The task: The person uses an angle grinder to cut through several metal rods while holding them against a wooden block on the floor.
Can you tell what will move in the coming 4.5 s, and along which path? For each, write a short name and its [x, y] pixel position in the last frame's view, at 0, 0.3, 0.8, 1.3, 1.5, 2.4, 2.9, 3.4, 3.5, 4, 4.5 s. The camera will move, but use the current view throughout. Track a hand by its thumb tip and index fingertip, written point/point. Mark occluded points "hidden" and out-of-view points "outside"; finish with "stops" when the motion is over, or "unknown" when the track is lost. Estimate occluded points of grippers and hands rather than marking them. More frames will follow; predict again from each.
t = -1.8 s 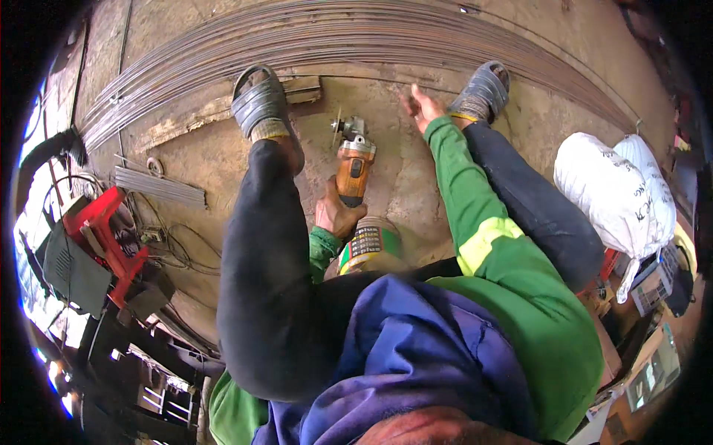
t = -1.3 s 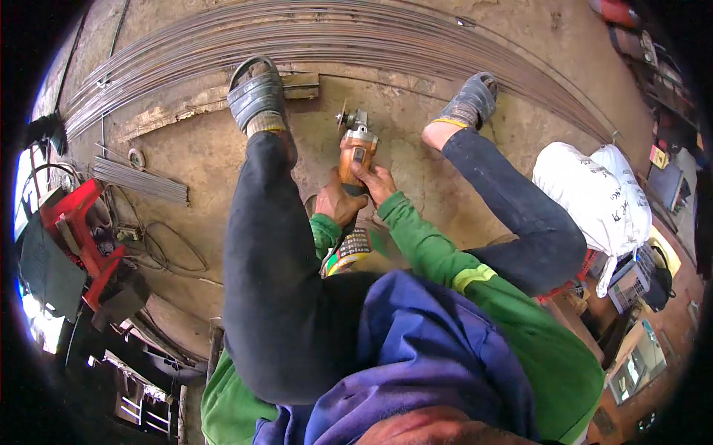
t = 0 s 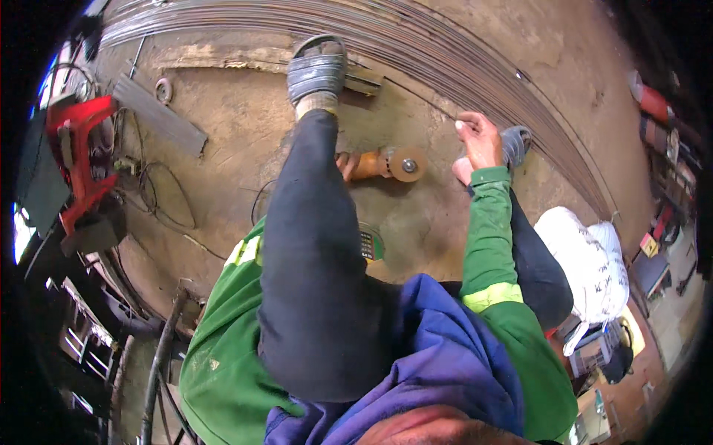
long thin metal rod: [429, 103] [405, 96] [379, 68] [430, 102] stops
short dark metal rod: hidden hidden hidden hidden [274, 188] [254, 116] [261, 116] [225, 135] [227, 119] stops
left hand: [336, 47]/[326, 45] [344, 55]/[339, 47] [352, 88]/[350, 77] [346, 175]/[348, 163] [345, 187]/[347, 175] [246, 112]/[249, 123] [257, 187]/[249, 201] [203, 118]/[200, 126] [206, 99]/[202, 105] outside unknown
right hand: [458, 123]/[461, 117] [376, 86]/[376, 75] [374, 80]/[375, 71] [402, 42]/[403, 43] [357, 35]/[356, 36] [341, 66]/[344, 59] [463, 81]/[463, 77] [466, 98]/[468, 95] [480, 74]/[480, 72] unknown

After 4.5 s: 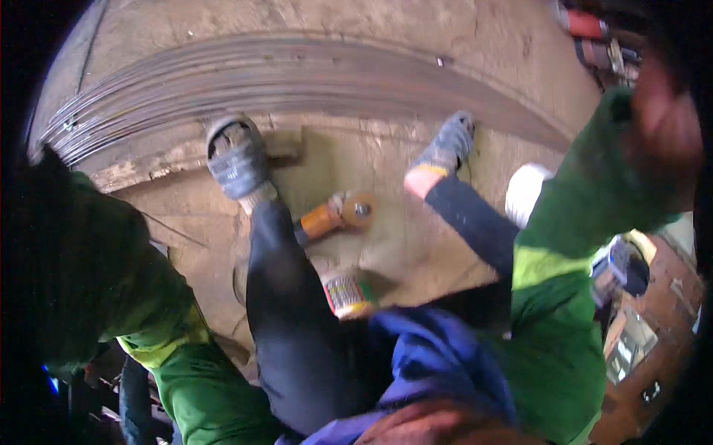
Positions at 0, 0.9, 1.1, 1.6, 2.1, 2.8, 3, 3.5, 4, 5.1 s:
long thin metal rod: [362, 132] [362, 132] [362, 132] [362, 132] [362, 132] [365, 120] [358, 121] [314, 135] [308, 138] [308, 139]

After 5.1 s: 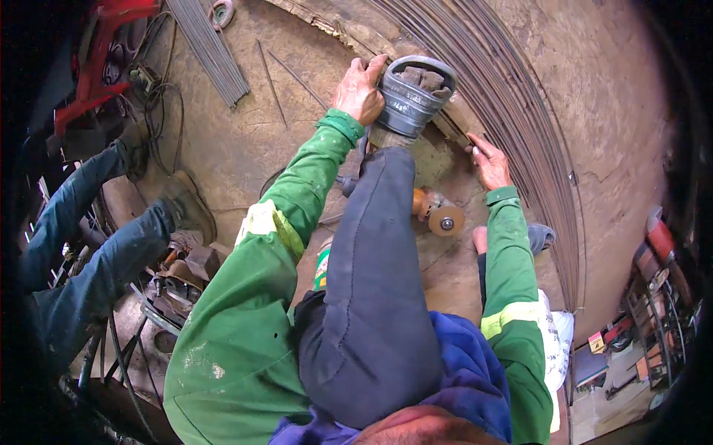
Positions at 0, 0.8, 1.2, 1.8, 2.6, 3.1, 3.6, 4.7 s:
orange angle grinder: [426, 207] [426, 207] [426, 207] [423, 209] [466, 223] [471, 236] [452, 215] [468, 207]
long thin metal rod: [459, 131] [460, 130] [462, 131] [499, 180] [499, 180] [499, 180] [499, 180] [488, 163]
left hand: [371, 82]/[383, 57] [371, 87]/[381, 58] [348, 141]/[350, 117] [376, 203]/[375, 177] [427, 253]/[423, 211] [420, 257]/[418, 213] [424, 238]/[417, 194] [431, 223]/[424, 182]
right hand: [474, 150]/[468, 134] [474, 149]/[468, 134] [473, 148]/[466, 131] [509, 165]/[513, 154] [466, 223]/[460, 203] [477, 223]/[455, 205] [468, 196]/[455, 192] [493, 174]/[493, 168]

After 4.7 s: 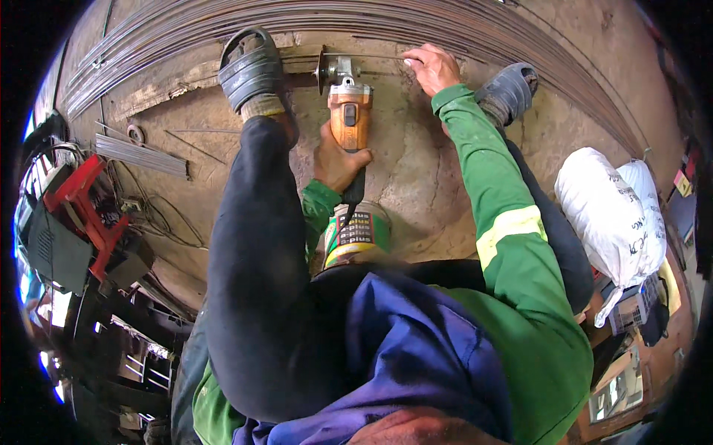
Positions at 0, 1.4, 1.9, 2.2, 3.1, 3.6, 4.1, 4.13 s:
long thin metal rod: [377, 56] [382, 56] [383, 57] [382, 55] [380, 56] [383, 56] [401, 41] [401, 42]

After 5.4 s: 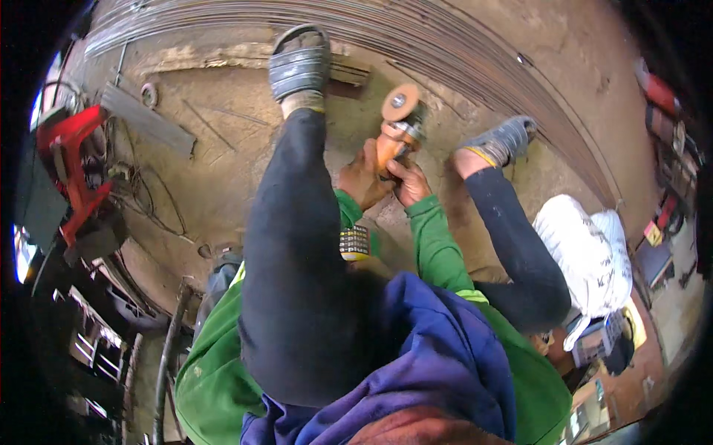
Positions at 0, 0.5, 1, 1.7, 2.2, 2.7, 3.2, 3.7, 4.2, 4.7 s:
orange angle grinder: [396, 136] [378, 150] [383, 146] [399, 316] stops
left hand: [391, 181]/[371, 145] [342, 175]/[323, 155] [305, 181]/[293, 172] outside outside outside outside outside unknown
right hand: [388, 162]/[381, 147] [452, 185]/[453, 164] outside outside outside outside outside outside unknown

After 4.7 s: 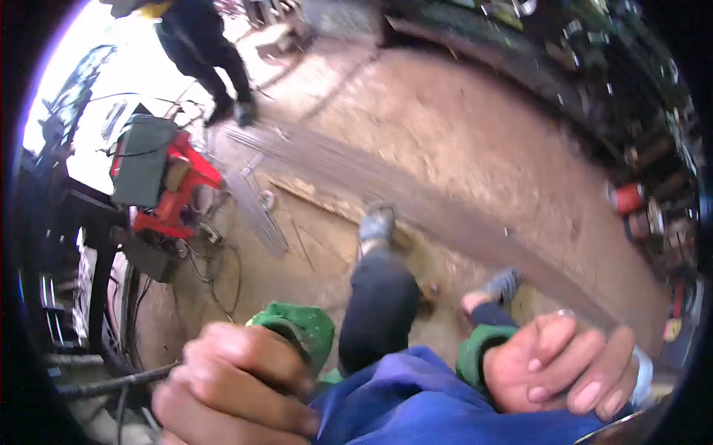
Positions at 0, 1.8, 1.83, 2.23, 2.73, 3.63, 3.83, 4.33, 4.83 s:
long thin metal rod: [433, 256] [433, 256] [433, 256] [430, 253] [424, 253] [346, 231] [282, 251] [275, 282] hidden
left hand: outside [342, 302]/[338, 303] [340, 301]/[337, 302] [315, 258]/[304, 265] [307, 257]/[294, 262] [339, 218]/[340, 223] [291, 249]/[283, 256] [269, 278]/[268, 284] [304, 302]/[301, 303]
right hand: [614, 407]/[586, 419] [452, 306]/[452, 304] [452, 305]/[452, 303] [443, 270]/[448, 263] [438, 267]/[441, 264] [357, 238]/[357, 232] [397, 234]/[398, 229] [454, 265]/[457, 256] [448, 261]/[451, 257]

